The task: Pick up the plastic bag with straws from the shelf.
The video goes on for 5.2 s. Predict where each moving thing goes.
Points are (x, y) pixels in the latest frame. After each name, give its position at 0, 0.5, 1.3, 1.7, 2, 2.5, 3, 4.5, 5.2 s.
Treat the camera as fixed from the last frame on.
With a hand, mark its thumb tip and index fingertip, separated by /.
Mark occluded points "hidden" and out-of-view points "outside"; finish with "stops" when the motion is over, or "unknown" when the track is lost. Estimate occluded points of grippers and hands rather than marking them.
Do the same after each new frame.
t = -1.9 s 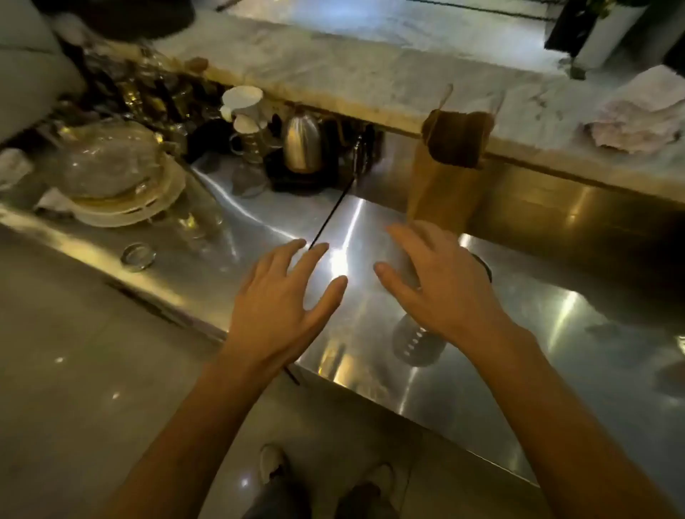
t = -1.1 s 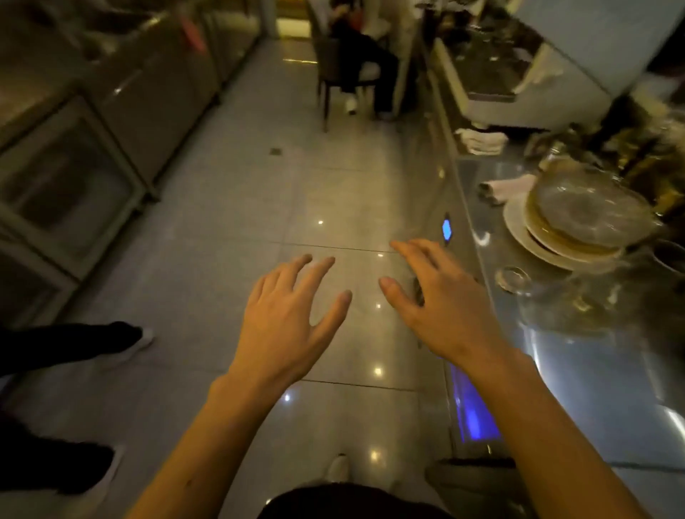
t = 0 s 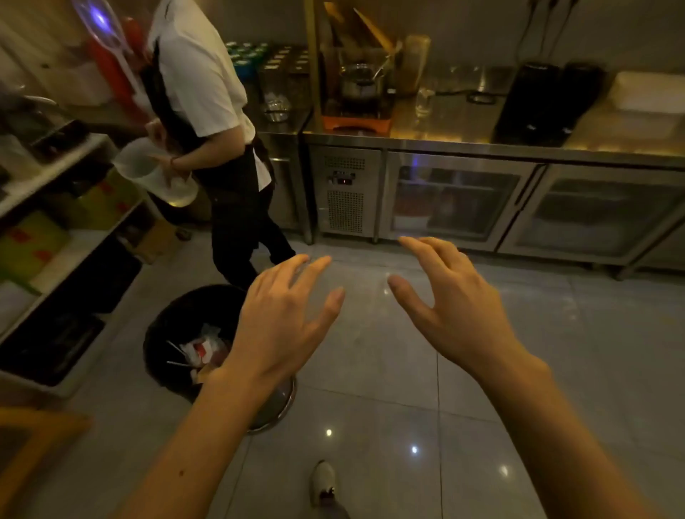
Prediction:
left hand: (333, 284)/(321, 252) (257, 185)/(251, 173) (277, 96)/(265, 96) (237, 71)/(229, 72) (211, 47)/(205, 47) (199, 4)/(192, 1) outside outside outside
right hand: (390, 274)/(400, 228) (293, 174)/(299, 144) (296, 85)/(294, 70) (249, 64)/(248, 51) (225, 43)/(223, 31) (211, 1)/outside outside outside outside

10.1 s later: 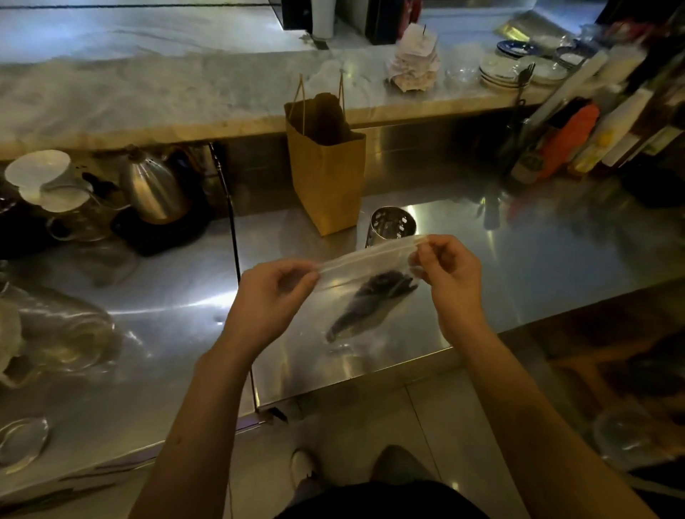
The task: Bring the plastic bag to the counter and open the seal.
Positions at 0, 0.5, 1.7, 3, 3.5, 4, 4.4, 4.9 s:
clear plastic zip bag of black straws: (369, 289) (382, 282) (337, 244) (332, 240) (332, 236) (334, 236) (335, 236) (334, 242)
left hand: (315, 273)/(322, 267) (362, 261)/(361, 263) (330, 238)/(333, 242) (332, 239)/(339, 241) (338, 229)/(337, 245) (333, 231)/(341, 238) (329, 231)/(337, 241) (320, 234)/(318, 244)
right hand: (424, 246)/(417, 244) (418, 239)/(423, 232) (344, 229)/(340, 239) (341, 239)/(336, 240) (337, 238)/(334, 242) (340, 238)/(335, 242) (343, 237)/(340, 241) (357, 233)/(359, 234)

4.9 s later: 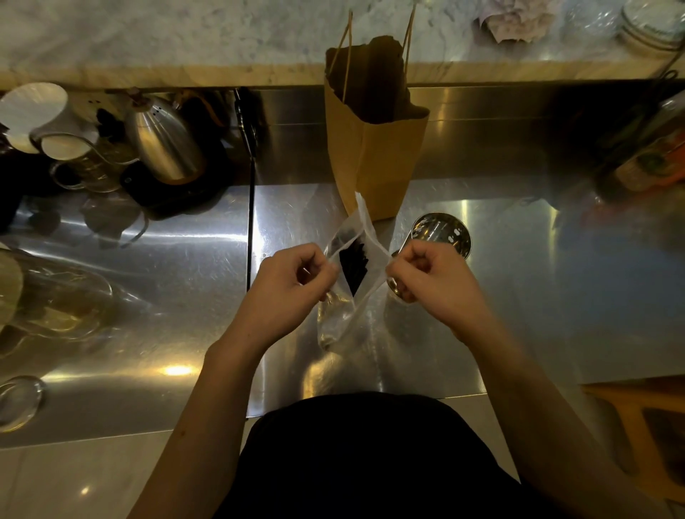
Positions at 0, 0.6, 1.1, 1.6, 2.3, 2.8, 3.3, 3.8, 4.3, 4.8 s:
clear plastic zip bag of black straws: (353, 276) (341, 280) (341, 271) (346, 263) (400, 242) (387, 249) (331, 209) (297, 211) (290, 188) (292, 197)
left hand: (336, 264)/(331, 279) (321, 256)/(340, 241) (287, 248)/(300, 220) (312, 237)/(325, 208) (355, 290)/(342, 229) (349, 285)/(345, 263) (322, 269)/(325, 253) (291, 250)/(313, 236) (294, 235)/(315, 226) (287, 233)/(317, 226)
right hand: (388, 266)/(390, 268) (360, 254)/(355, 253) (390, 255)/(398, 235) (392, 257)/(387, 249) (402, 192)/(407, 184) (442, 156)/(414, 168) (411, 245)/(403, 245) (370, 248)/(361, 247) (365, 229)/(361, 222) (380, 234)/(373, 226)

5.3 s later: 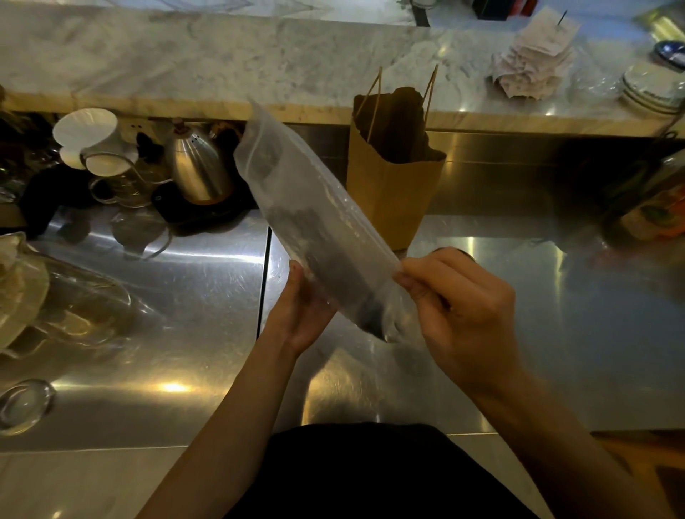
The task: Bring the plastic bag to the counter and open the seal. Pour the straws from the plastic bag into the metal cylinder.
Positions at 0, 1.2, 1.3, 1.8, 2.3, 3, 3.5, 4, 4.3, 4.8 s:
clear plastic zip bag of black straws: (324, 230) (344, 239) (345, 237) (430, 270) (545, 302) (605, 296) (619, 277) (601, 250) (598, 242) (596, 238)
left hand: (308, 257)/(338, 247) (340, 271)/(335, 254) (338, 273)/(336, 253) (396, 285)/(396, 279) (482, 328)/(469, 314) (506, 316)/(485, 302) (509, 303)/(511, 296) (515, 288)/(518, 283) (512, 287)/(515, 282) (511, 284)/(502, 280)
right hand: (407, 276)/(398, 265) (451, 270)/(445, 265) (455, 287)/(442, 281) (432, 386)/(431, 360) (603, 411)/(568, 374) (661, 384)/(659, 358) outside outside/(682, 287) outside/(680, 280) outside

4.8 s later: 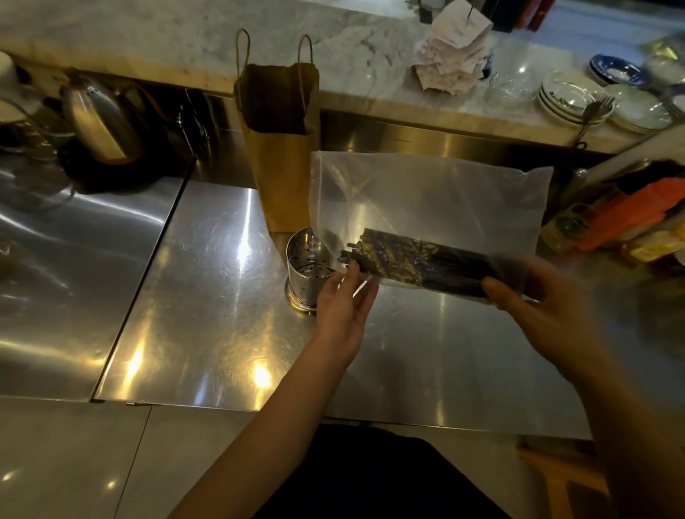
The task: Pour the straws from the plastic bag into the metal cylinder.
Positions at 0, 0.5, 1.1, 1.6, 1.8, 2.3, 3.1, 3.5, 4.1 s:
clear plastic zip bag of black straws: (425, 225) (434, 223) (430, 219) (434, 222) (425, 220) (413, 214) (414, 208) (404, 201) (393, 197)
left hand: (355, 266)/(359, 264) (347, 265)/(352, 267) (339, 266)/(326, 250) (335, 263)/(332, 263) (337, 265)/(325, 258) (343, 268)/(349, 262) (352, 272)/(364, 267) (348, 272)/(358, 267) (345, 272)/(353, 269)
right hand: (489, 286)/(484, 264) (498, 283)/(494, 258) (501, 278)/(497, 253) (499, 281)/(496, 257) (496, 273)/(494, 252) (486, 263)/(476, 240) (494, 255)/(486, 231) (479, 243)/(473, 222) (469, 234)/(462, 216)

